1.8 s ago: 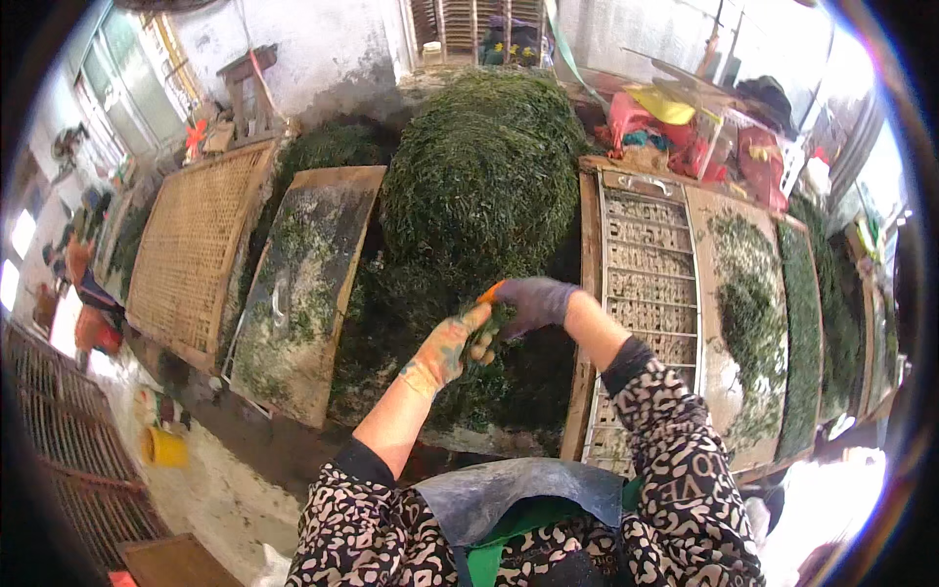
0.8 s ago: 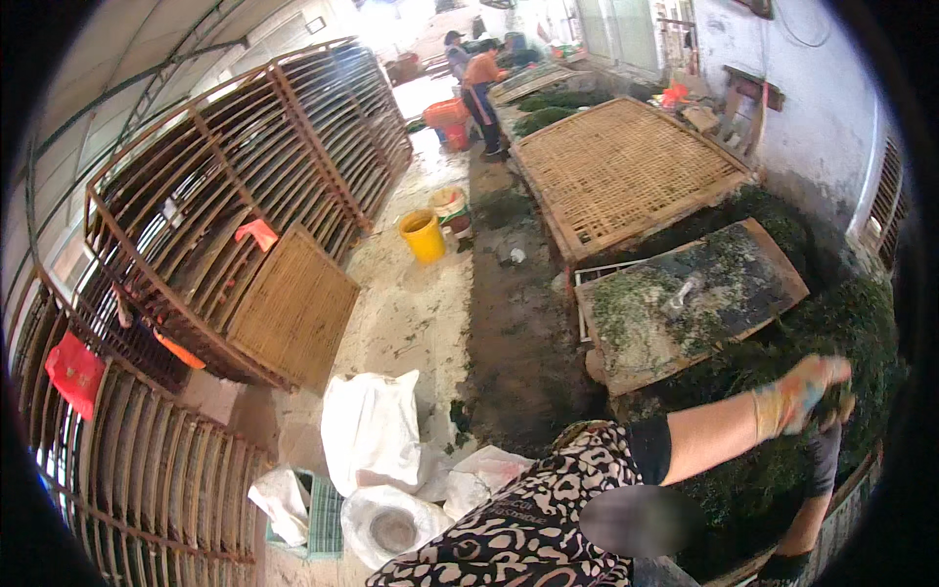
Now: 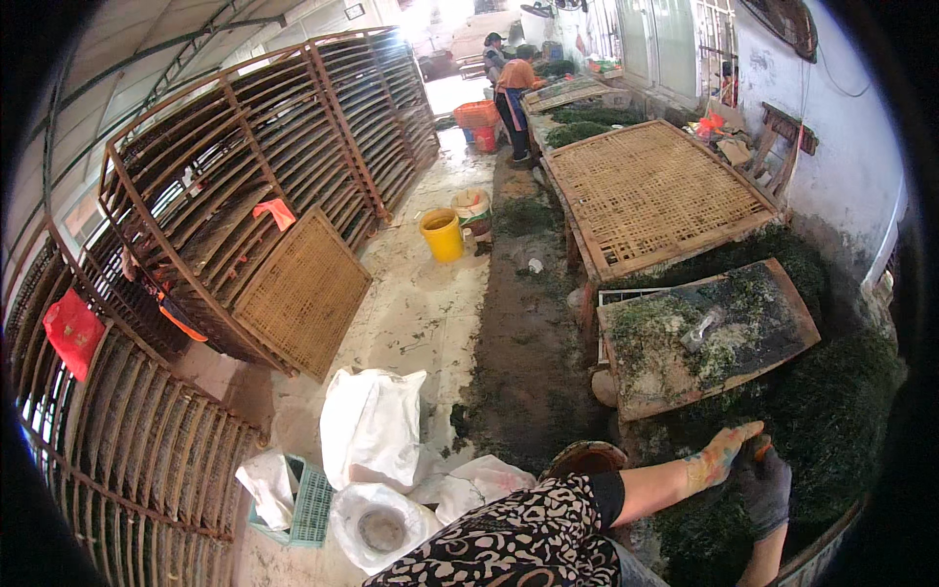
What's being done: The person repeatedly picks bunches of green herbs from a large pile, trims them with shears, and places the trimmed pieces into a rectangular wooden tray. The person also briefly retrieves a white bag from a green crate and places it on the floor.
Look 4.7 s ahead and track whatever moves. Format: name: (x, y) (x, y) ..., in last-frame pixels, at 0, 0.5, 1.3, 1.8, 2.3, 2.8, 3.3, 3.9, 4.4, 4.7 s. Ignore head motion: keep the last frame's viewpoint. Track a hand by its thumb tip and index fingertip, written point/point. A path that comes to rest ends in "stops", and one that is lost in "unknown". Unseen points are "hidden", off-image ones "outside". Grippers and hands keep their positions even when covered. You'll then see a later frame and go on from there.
bunch of green seaweed strands: (745, 470) (703, 335) (661, 353) (591, 364) hidden hidden hidden hidden hidden hidden
left hand: (756, 427)/(762, 426) (755, 338)/(766, 346) (639, 314)/(654, 308) (568, 285)/(575, 290) (721, 558)/(727, 527) outside/(444, 584) outside outside (235, 545)/(241, 544) (226, 538)/(231, 538)
right hand: (749, 468)/(753, 464) (760, 492)/(762, 486) (759, 497)/(759, 498) (790, 528)/(793, 527) (719, 586)/(731, 579) (740, 570)/(747, 569) (735, 544)/(751, 533) (454, 555)/(467, 544) (329, 486)/(338, 478) (321, 500)/(333, 494)

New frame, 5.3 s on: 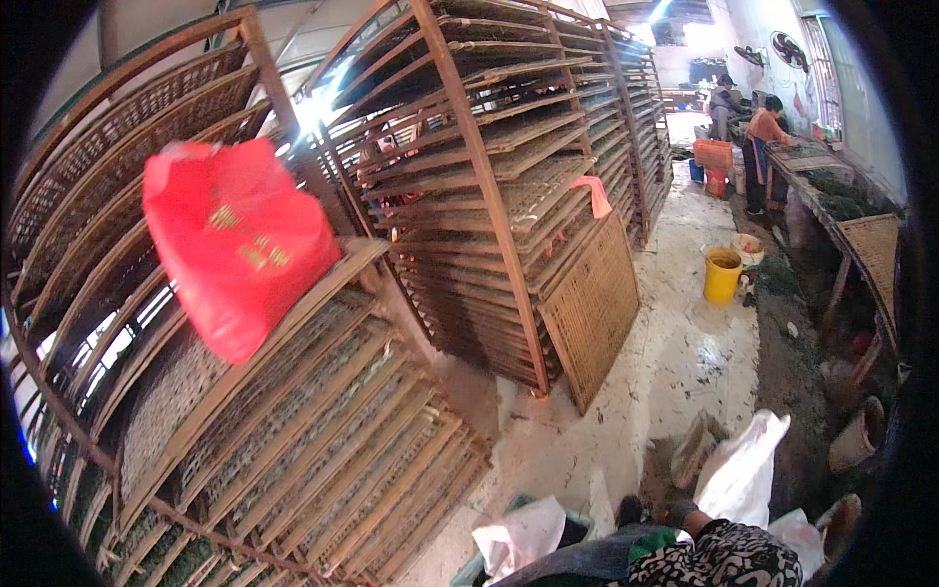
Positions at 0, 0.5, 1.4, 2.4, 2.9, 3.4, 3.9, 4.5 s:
woven bamboo drying tray: (531, 106) (531, 106) (537, 71) (495, 72) (497, 71) (493, 76) (497, 80) (512, 75)
left hand: (509, 539)/(504, 532) (541, 320)/(529, 308) (495, 83)/(499, 55) (428, 93)/(431, 78) (430, 95)/(427, 79) (435, 100)/(431, 88) (476, 98)/(477, 75) (510, 286)/(492, 293)
right hand: (658, 520)/(663, 515) (691, 432)/(695, 429) (682, 344)/(685, 349) (535, 74)/(533, 63) (533, 66)/(529, 65) (530, 69)/(525, 67) (535, 74)/(531, 65) (550, 141)/(547, 137)

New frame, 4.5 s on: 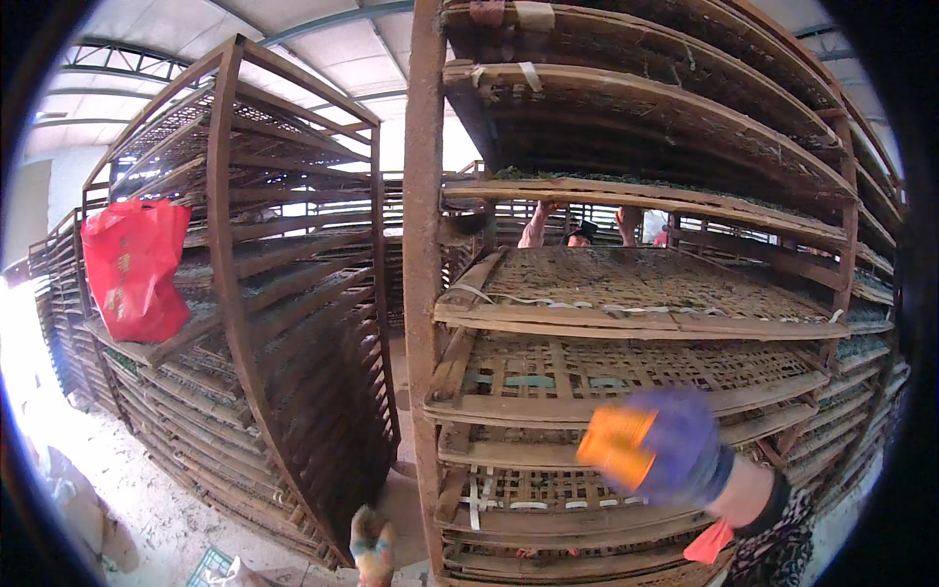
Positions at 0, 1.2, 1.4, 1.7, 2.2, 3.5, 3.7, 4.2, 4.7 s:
right hand: (604, 462)/(589, 453) outside outside outside outside (136, 554)/(141, 556) (148, 547)/(153, 547) (103, 533)/(108, 533) unknown

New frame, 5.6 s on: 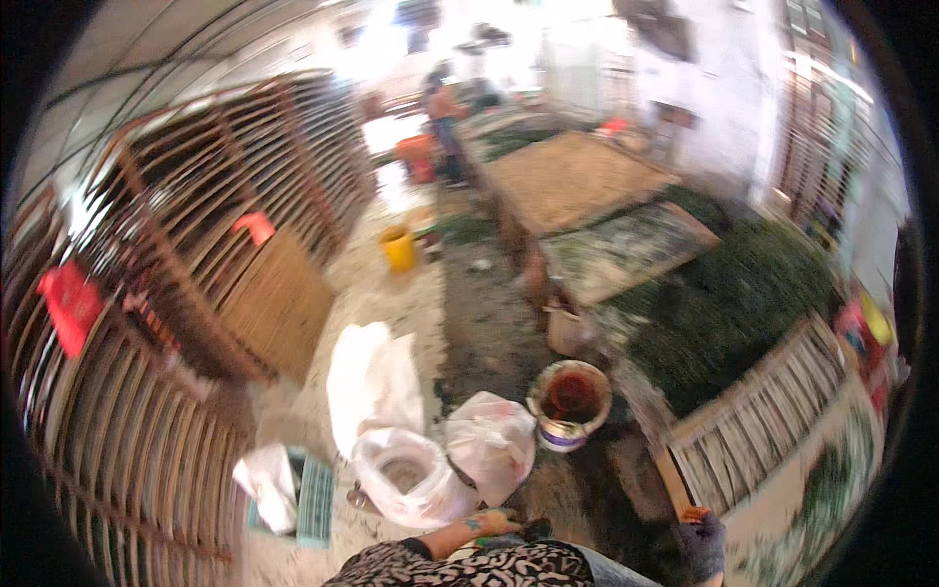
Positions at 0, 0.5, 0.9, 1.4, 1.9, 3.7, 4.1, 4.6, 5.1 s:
bunch of green seaweed strands: hidden hidden hidden (752, 271) (749, 256) (701, 134) (742, 234) (707, 279) (706, 276)
left hand: (520, 531)/(516, 516) (513, 490)/(502, 488) (519, 498)/(507, 502) (556, 417)/(551, 416) (685, 282)/(685, 253) (711, 29)/(717, 22) (751, 188)/(764, 210) (708, 268)/(716, 276) (710, 207)/(720, 213)
right hand: (689, 513)/(690, 507) (710, 363)/(727, 333) (685, 368)/(688, 348) (773, 247)/(776, 230) (766, 242)/(757, 217) (719, 374)/(722, 373) (730, 222)/(733, 209) (730, 299)/(733, 301) (697, 321)/(690, 327)

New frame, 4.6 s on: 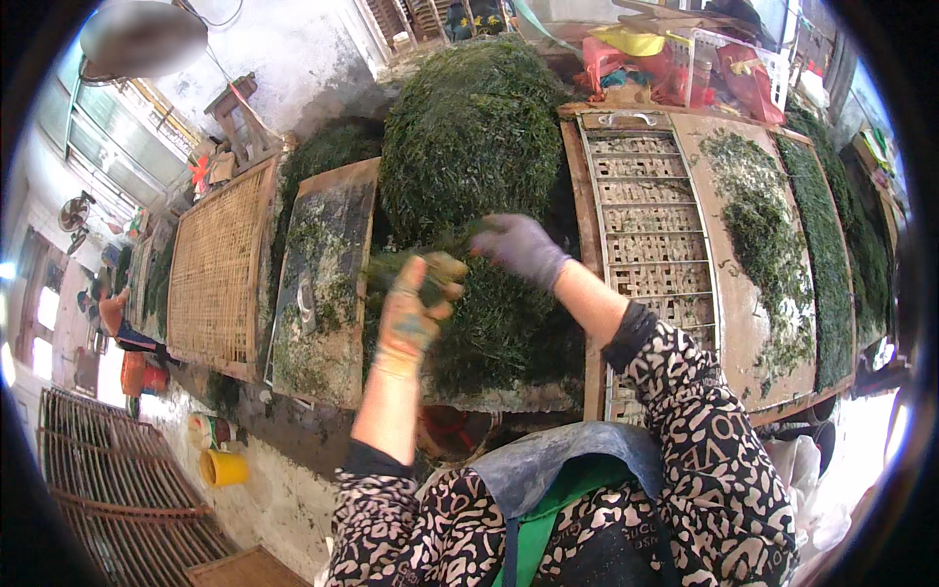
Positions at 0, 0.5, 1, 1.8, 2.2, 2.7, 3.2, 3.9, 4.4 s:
bunch of green seaweed strands: (425, 261) (422, 273) (376, 296) (365, 325) (392, 370) (528, 384) (653, 229) (608, 149) (650, 148)
left hand: (414, 259)/(433, 251) (331, 200)/(351, 189) (202, 263)/(204, 249) (282, 306)/(300, 300) (287, 315)/(300, 314) (515, 349)/(525, 353) (622, 264)/(614, 251) (577, 150)/(571, 138) (626, 178)/(610, 149)
right hand: (475, 242)/(476, 230) (471, 314)/(469, 318) (514, 317)/(514, 300) (372, 378)/(385, 377) (501, 404)/(503, 400) (547, 349)/(539, 387) (686, 173)/(671, 167) (633, 155)/(631, 151) (704, 161)/(697, 152)

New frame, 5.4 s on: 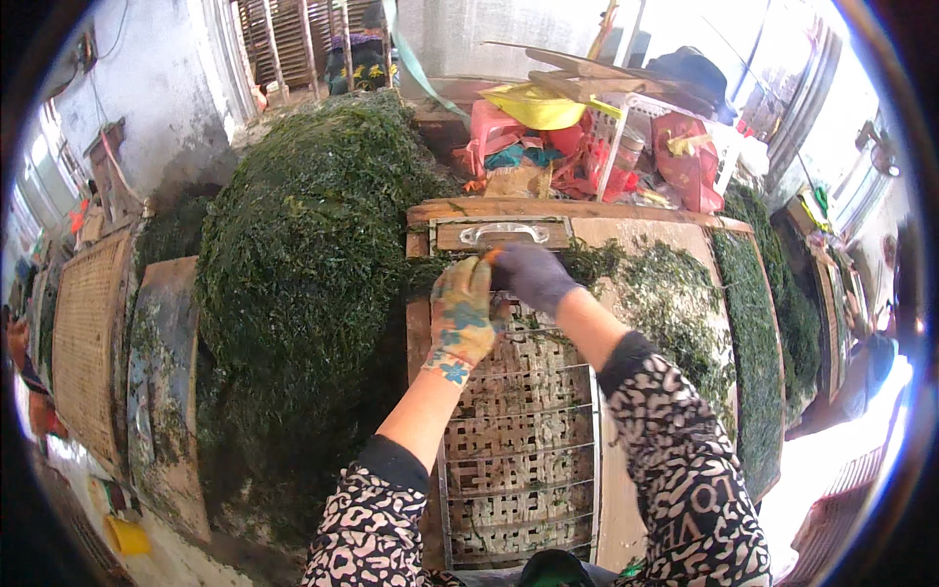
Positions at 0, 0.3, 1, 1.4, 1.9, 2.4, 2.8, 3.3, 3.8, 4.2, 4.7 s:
bunch of green seaweed strands: (484, 270) (508, 270) (482, 266) (490, 268) (497, 271) (494, 271) (498, 272) (491, 270) (497, 270) (484, 272) (491, 270)
left hand: (503, 300)/(484, 265) (508, 305)/(472, 269) (518, 308)/(485, 277) (498, 306)/(480, 263) (564, 305)/(556, 271) (564, 298)/(551, 280) (562, 306)/(549, 269) (533, 304)/(519, 262) (510, 300)/(471, 261) (449, 302)/(418, 262) (447, 261)/(440, 245)
right hand: (491, 277)/(483, 267) (555, 274)/(550, 268) (507, 271)/(504, 259) (476, 281)/(472, 262) (581, 268)/(577, 253) (566, 269)/(563, 259) (572, 287)/(576, 277) (548, 292)/(544, 260) (523, 282)/(523, 256) (526, 290)/(535, 264) (524, 289)/(533, 264)

